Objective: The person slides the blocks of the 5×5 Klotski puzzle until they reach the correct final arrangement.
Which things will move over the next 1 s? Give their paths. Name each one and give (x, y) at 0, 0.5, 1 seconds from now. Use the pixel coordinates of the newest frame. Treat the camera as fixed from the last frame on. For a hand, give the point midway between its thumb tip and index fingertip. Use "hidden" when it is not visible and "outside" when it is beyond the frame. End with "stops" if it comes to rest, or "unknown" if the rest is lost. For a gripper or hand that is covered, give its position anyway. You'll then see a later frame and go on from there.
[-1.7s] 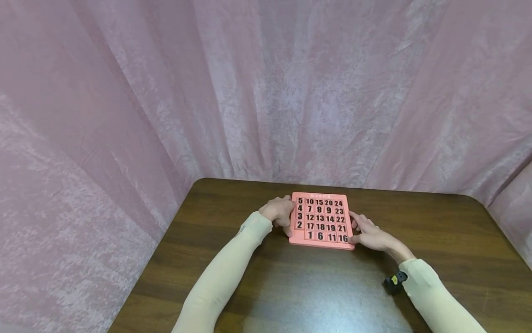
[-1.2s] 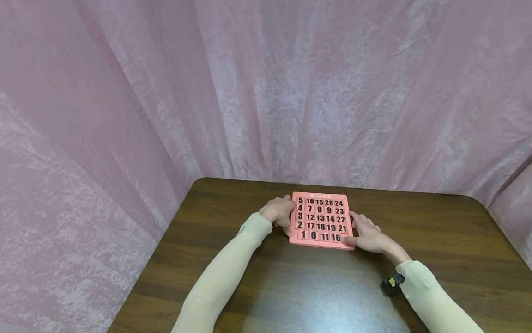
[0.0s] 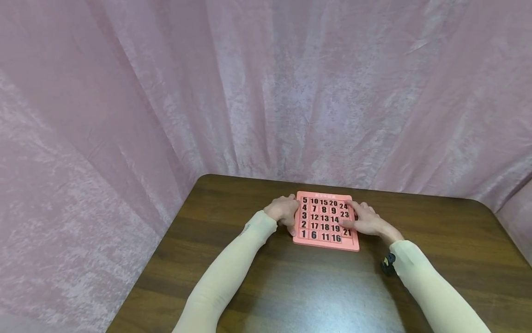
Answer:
right hand: (340, 211) (341, 218) (346, 231)

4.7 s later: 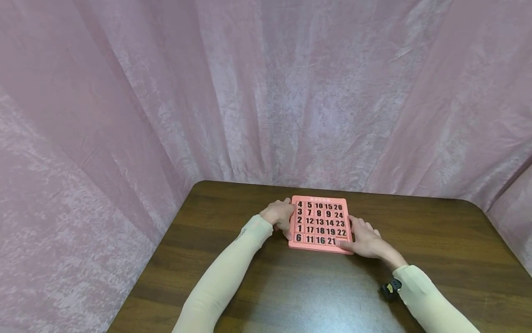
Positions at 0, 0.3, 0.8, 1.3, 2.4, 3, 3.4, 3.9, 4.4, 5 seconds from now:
pink number 22 tile: (342, 232) (342, 232) (342, 233) (342, 243) (343, 243) (343, 243) (343, 243) (343, 243) (331, 242) (332, 242)
pink number 21 tile: (332, 241) (331, 242) (331, 242) (331, 242) (331, 242) (331, 242) (331, 242) (332, 242) (321, 241) (321, 241)
pink number 16 tile: (321, 240) (321, 241) (321, 241) (321, 241) (321, 241) (321, 241) (321, 241) (321, 242) (310, 240) (310, 240)
right hand: (339, 228) (338, 219) (335, 212) (335, 220) (340, 231) (338, 232) (340, 232) (343, 228) (338, 228) (333, 213)

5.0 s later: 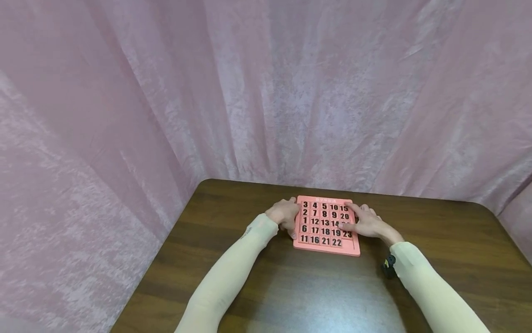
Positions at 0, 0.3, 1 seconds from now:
right hand: (339, 214) (339, 221) (346, 236)

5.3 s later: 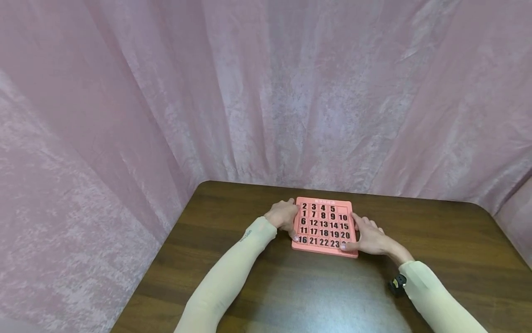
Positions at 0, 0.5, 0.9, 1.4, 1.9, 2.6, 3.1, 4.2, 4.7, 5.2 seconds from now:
pink number 4 tile: (322, 207) (322, 207) (333, 208) stops
pink number 5 tile: (332, 208) (332, 208) (343, 209) stops
pink number 24 tile: (346, 245) (347, 245) (347, 245) (347, 245) (347, 245) (347, 245) (346, 244) (340, 244) (338, 243) (335, 243)
pink number 23 tile: (335, 244) (335, 244) (335, 244) (335, 244) (335, 244) (335, 244) (338, 243) (329, 242) (327, 242) (324, 242)
pink number 22 tile: (324, 242) (324, 242) (324, 242) (324, 242) (324, 242) (324, 242) (327, 241) (318, 240) (316, 241) (313, 240)

